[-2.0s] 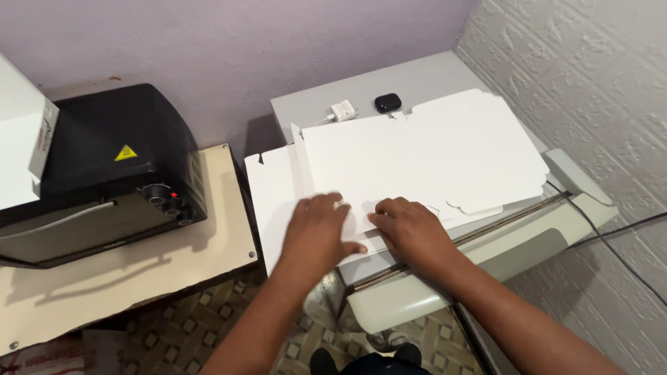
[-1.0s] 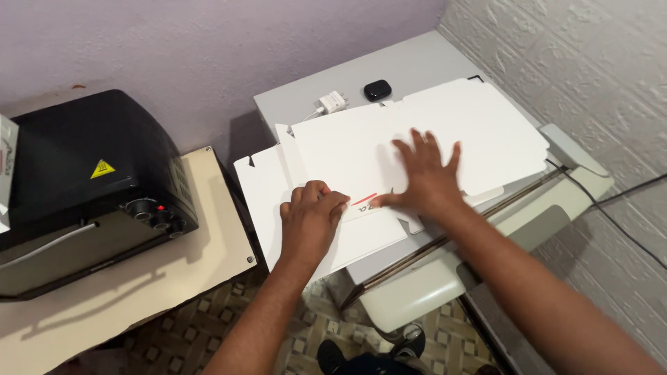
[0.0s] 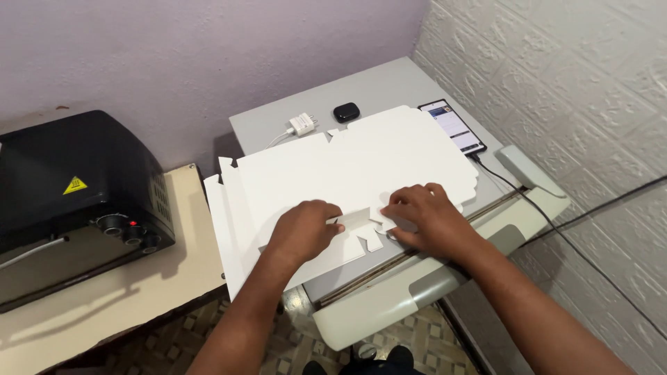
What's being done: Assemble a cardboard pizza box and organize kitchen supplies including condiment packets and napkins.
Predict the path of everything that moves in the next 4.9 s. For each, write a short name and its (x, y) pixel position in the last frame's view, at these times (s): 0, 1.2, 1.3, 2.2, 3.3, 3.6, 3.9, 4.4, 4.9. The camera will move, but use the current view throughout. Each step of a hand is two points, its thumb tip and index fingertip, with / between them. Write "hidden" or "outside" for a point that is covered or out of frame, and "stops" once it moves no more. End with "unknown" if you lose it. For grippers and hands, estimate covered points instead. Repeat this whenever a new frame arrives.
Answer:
white cardboard pizza box: (349, 181) (338, 189) (334, 192) (328, 197) (330, 193) (332, 190) (328, 193) (330, 191) (331, 208)
left hand: (342, 227)/(338, 221) (323, 231)/(319, 223) (312, 239)/(307, 231) (384, 215)/(369, 206) (380, 217)/(364, 206) (380, 216)/(363, 206) (378, 215)/(361, 205) (380, 213)/(367, 205) (392, 231)/(385, 230)
right hand: (393, 236)/(385, 213) (399, 236)/(392, 206) (407, 225)/(392, 209) (406, 202)/(412, 186) (578, 164)/(575, 88) unknown

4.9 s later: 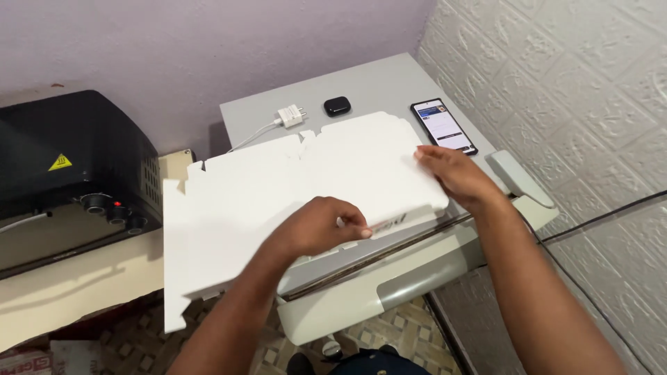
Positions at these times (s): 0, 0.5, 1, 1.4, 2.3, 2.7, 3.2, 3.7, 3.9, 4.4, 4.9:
white cardboard pizza box: (311, 201) (309, 202) (304, 206) (303, 207) (304, 205) (315, 197) (316, 201) (316, 201) (317, 199) (347, 182) (358, 192)
left hand: (367, 228)/(362, 227) (333, 155)/(326, 137) (326, 165)/(334, 160) (322, 184)/(328, 170) (318, 180)/(309, 130) (301, 173)/(287, 142) (307, 181)/(305, 161) (299, 177)/(309, 161) (286, 161)/(290, 138) (268, 166)/(266, 147) (272, 182)/(278, 178)
right hand: (417, 157)/(415, 156) (395, 165)/(400, 134) (355, 160)/(351, 152) (334, 182)/(329, 156) (357, 165)/(358, 138) (335, 138)/(337, 136) (336, 149)/(340, 146) (323, 158)/(321, 152) (324, 150)/(323, 145) (341, 129)/(332, 116) (316, 168)/(312, 167)

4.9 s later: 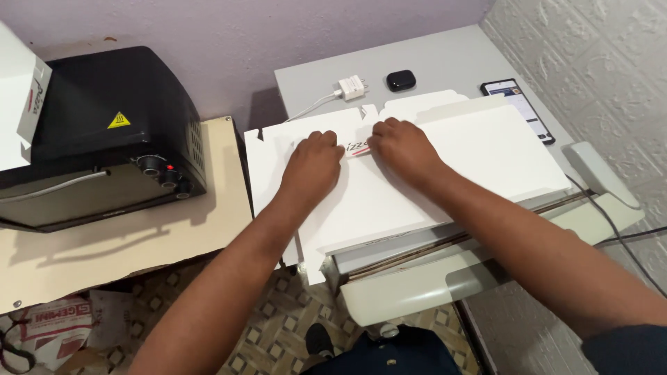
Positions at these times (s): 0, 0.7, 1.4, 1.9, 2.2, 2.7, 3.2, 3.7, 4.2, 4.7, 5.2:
white cardboard pizza box: (425, 177) (422, 180) (413, 181) (413, 183) (416, 179) (415, 187) (409, 170) (404, 166) (407, 166) (411, 163) (413, 167)
left hand: (333, 159)/(339, 155) (328, 175)/(325, 149) (290, 160)/(269, 127) (281, 173)/(287, 166) (294, 173)/(290, 171) (277, 173)/(284, 148) (278, 221)/(302, 205) (289, 228)/(292, 216) (298, 216)/(298, 203) (303, 218)/(284, 214) (304, 214)/(267, 179)
right hand: (380, 149)/(375, 147) (343, 174)/(335, 143) (309, 166)/(305, 140) (310, 160)/(305, 155) (310, 159)/(304, 155) (318, 176)/(322, 146) (356, 232)/(360, 225) (343, 225)/(349, 216) stops

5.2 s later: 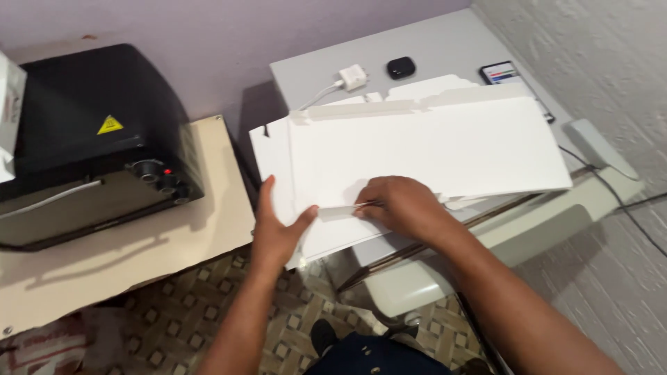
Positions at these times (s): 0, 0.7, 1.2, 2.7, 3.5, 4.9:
white cardboard pizza box: (425, 153) (445, 153) (424, 157) (415, 161) (397, 156) (389, 156)
left hand: (317, 209)/(273, 176) (438, 216)/(425, 206) (434, 222)/(416, 208) (419, 216)/(407, 211) (390, 210)/(393, 202) (361, 143)/(354, 120)
right hand: (359, 213)/(362, 208) (533, 88)/(517, 73) (544, 93)/(531, 71) (585, 84)/(577, 78) (439, 205)/(441, 197) (435, 195)/(431, 214)

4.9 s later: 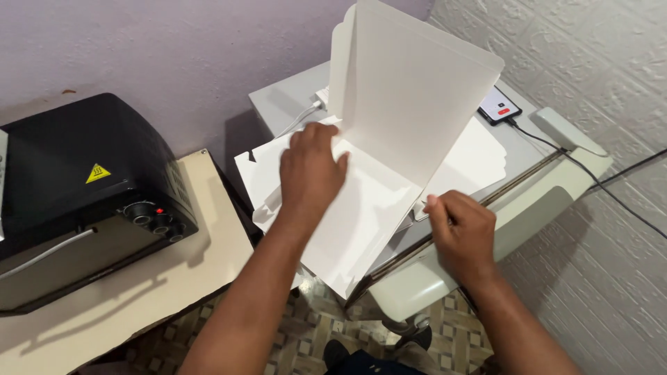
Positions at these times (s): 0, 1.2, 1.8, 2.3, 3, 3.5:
white cardboard pizza box: (380, 167) (384, 164) (383, 158) (384, 159) (385, 176) (368, 182)
left hand: (352, 158)/(342, 137) (331, 150)/(327, 141) (328, 154)/(331, 155) (332, 147)/(329, 147) (337, 167)/(327, 159) (286, 270)/(278, 269)
right hand: (430, 197)/(429, 215) (347, 128)/(343, 134) (341, 132)/(338, 137) (361, 154)/(351, 157) (427, 191)/(428, 158) (405, 202)/(406, 189)

